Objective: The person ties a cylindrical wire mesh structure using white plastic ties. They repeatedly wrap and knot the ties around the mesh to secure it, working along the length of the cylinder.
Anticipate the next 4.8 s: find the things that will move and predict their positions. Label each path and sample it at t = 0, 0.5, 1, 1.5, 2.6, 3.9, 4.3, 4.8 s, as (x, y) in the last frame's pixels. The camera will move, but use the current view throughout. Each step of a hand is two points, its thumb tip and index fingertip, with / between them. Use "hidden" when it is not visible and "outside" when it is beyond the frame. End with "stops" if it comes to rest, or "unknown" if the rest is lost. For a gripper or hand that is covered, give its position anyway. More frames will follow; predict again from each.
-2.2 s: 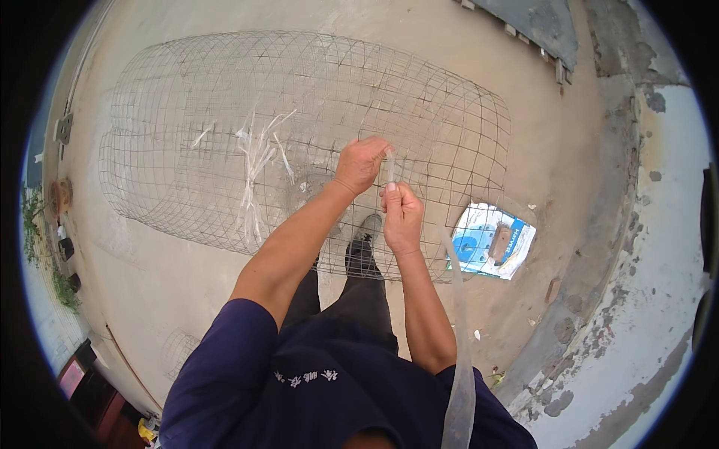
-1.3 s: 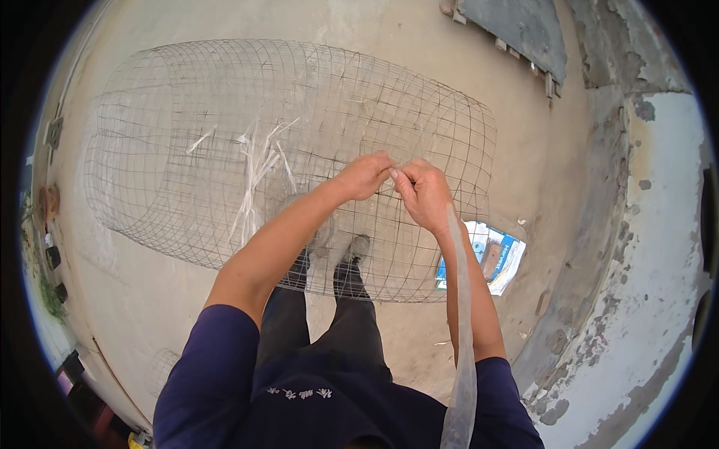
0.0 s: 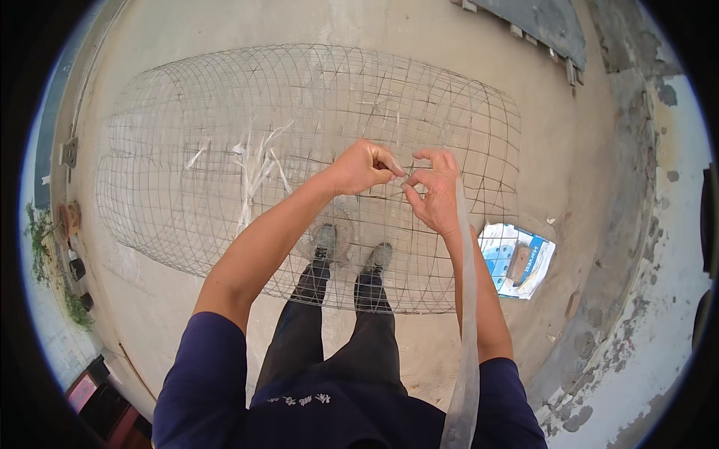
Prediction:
white plastic tie: (404, 178) (396, 170) (395, 166) (396, 155) (401, 156) (408, 146) (410, 152) (401, 141)
left hand: (391, 177)/(400, 174) (398, 166)/(402, 160) (394, 165)/(392, 160) (381, 149)/(375, 147) (398, 153)/(398, 152) (400, 155)/(397, 152) (340, 159)/(331, 136) (269, 172)/(252, 161)
right hand: (410, 186)/(416, 183) (405, 169)/(407, 163) (407, 167)/(409, 164) (412, 187)/(418, 183) (402, 164)/(405, 162) (413, 142)/(412, 138) (418, 137)/(414, 128) (390, 162)/(406, 133)

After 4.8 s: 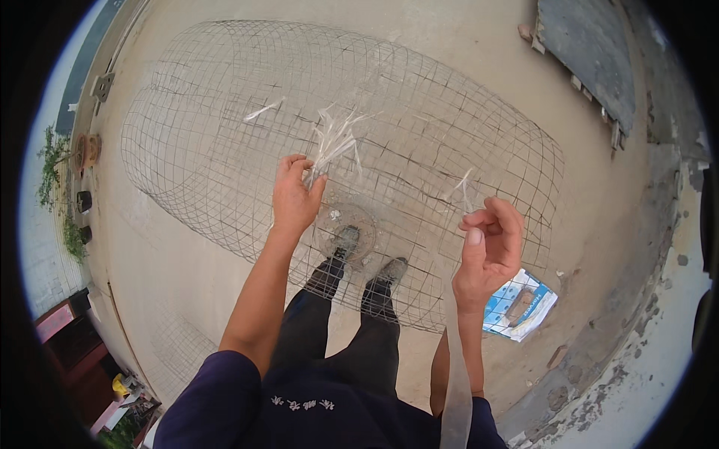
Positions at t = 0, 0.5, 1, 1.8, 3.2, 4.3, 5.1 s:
cylindrical wire mesh cage: (339, 164) (361, 167) (362, 173) (368, 178) (360, 183) (359, 180) (352, 189)
white plastic tie: (455, 354) (525, 319) hidden hidden hidden hidden hidden
left hand: (324, 178)/(310, 162) (329, 175)/(310, 145) (449, 186)/(444, 170) (521, 230)/(512, 221) (512, 253)/(506, 244) stops
right hand: (468, 226)/(489, 202) (580, 283)/(566, 275) (541, 254)/(533, 249) (533, 283)/(525, 277) (537, 285)/(529, 278) (524, 274)/(526, 274) (523, 260)/(525, 256)

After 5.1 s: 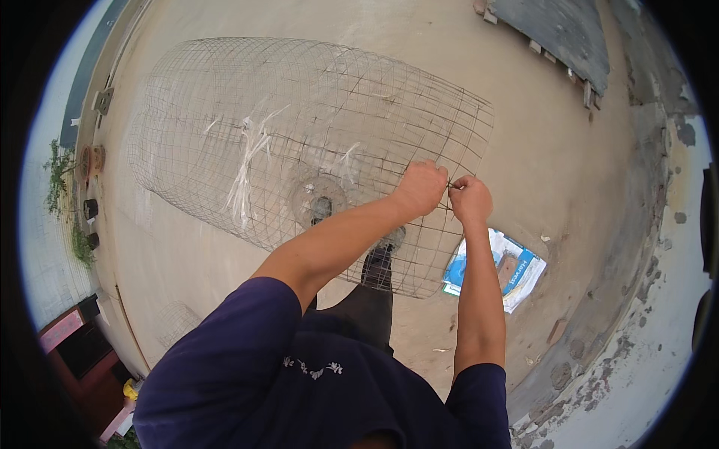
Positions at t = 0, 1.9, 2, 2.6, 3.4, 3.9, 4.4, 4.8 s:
cylindrical wire mesh cage: (312, 157) (334, 154) stops
white plastic tie: hidden hidden hidden (451, 194) (451, 211) (457, 203) (466, 176) (456, 182)
left hand: (438, 187)/(434, 179) (440, 177)/(444, 171) (439, 177)/(445, 171) (439, 185)/(447, 184) (452, 192)/(445, 185) (449, 188)/(446, 184) (452, 191)/(451, 184) (450, 188)/(455, 174)
right hand: (455, 190)/(458, 187) (456, 184)/(464, 178) (457, 185)/(464, 179) (456, 199)/(453, 200) (451, 219)/(469, 213) (474, 222)/(480, 215) (477, 173)/(481, 169) (460, 185)/(458, 184)

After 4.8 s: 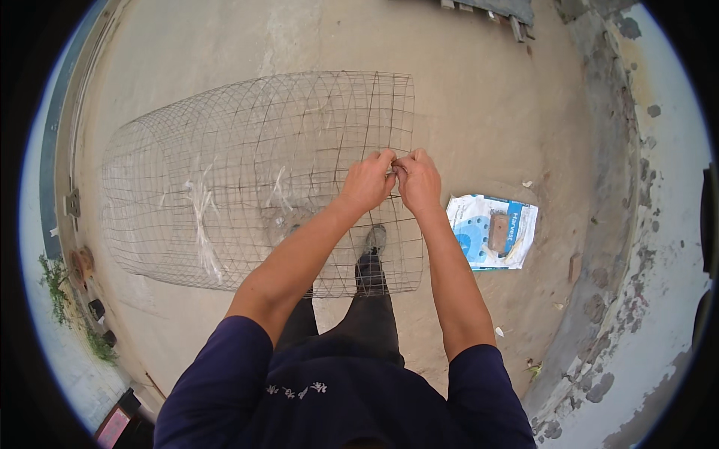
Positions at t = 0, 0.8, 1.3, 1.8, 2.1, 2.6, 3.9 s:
white plastic tie: (394, 166) (396, 175) (392, 176) (391, 178) (395, 175) (389, 184) (394, 175)
right hand: (399, 168)/(398, 167) (403, 182)/(400, 178) (396, 184)/(397, 181) (392, 184)/(397, 191) (399, 172)/(397, 183) (394, 187)/(400, 201) (399, 187)/(402, 176)

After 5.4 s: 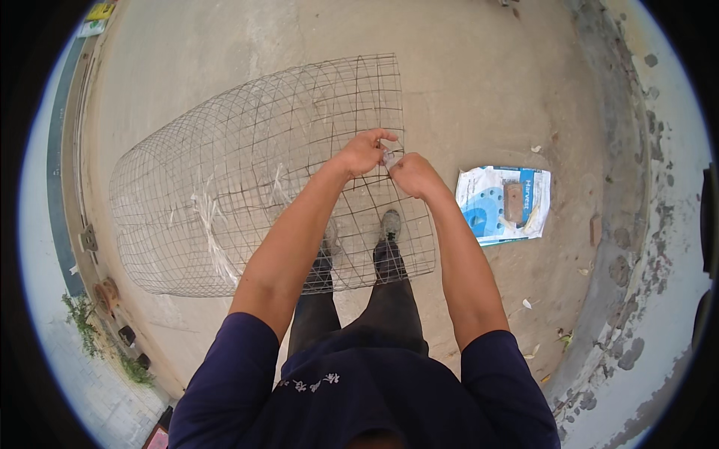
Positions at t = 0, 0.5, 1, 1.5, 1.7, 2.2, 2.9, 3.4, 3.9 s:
white plastic tie: (389, 161) (396, 159) (395, 160) (401, 135) (404, 131) (414, 136) (417, 139) (384, 135) (370, 131)
left hand: (382, 158)/(395, 141) (387, 153)/(388, 149) (399, 142)/(400, 143) (401, 137)/(405, 137) (400, 133)/(403, 135) (408, 133)/(408, 137) (406, 143)/(409, 142) (388, 130)/(389, 127) (376, 126)/(380, 123)
right hand: (395, 173)/(397, 178) (403, 155)/(399, 170) (391, 170)/(398, 182) (399, 135)/(404, 137) (402, 127)/(409, 136) (417, 137)/(422, 143) (418, 144)/(415, 134) (394, 136)/(393, 134) (388, 130)/(390, 130)

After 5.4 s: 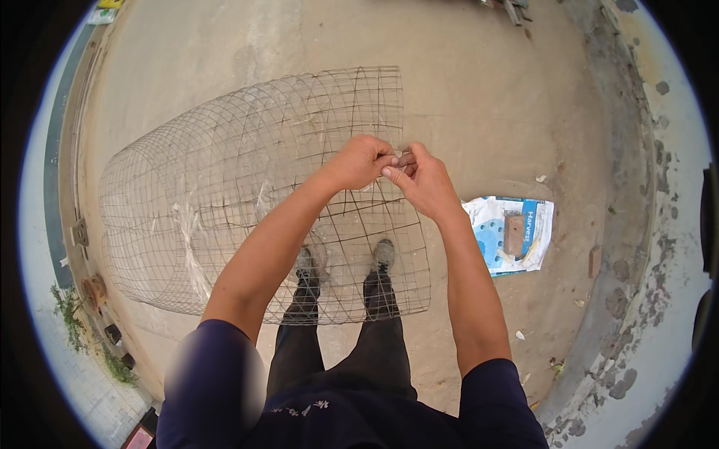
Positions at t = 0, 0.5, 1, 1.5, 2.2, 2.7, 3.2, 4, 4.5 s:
cylindrical wire mesh cage: (267, 200) (267, 200) (267, 200) (267, 200) (264, 198) (268, 196) (262, 203) (256, 181) (256, 181)
white plastic tie: (393, 164) (394, 171) (392, 169) (389, 163) (387, 182) stops
bundle of white plastic ties: (189, 245) (189, 245) (189, 245) (189, 245) (189, 245) (189, 245) (189, 245) (187, 246) (220, 237)
left hand: (393, 160)/(385, 166) (390, 167)/(385, 165) (384, 170)/(391, 167) (385, 165)/(387, 157) (363, 177)/(383, 150) (369, 193)/(385, 162) (217, 238)/(195, 216) (208, 260)/(195, 233) (172, 278)/(158, 251)
right hand: (393, 164)/(401, 159) (397, 179)/(399, 178) (397, 174)/(398, 167) (393, 168)/(392, 167) (408, 203)/(410, 223) (421, 217)/(418, 237) (435, 212)/(440, 215) (146, 323)/(137, 308) (228, 243)/(241, 233)

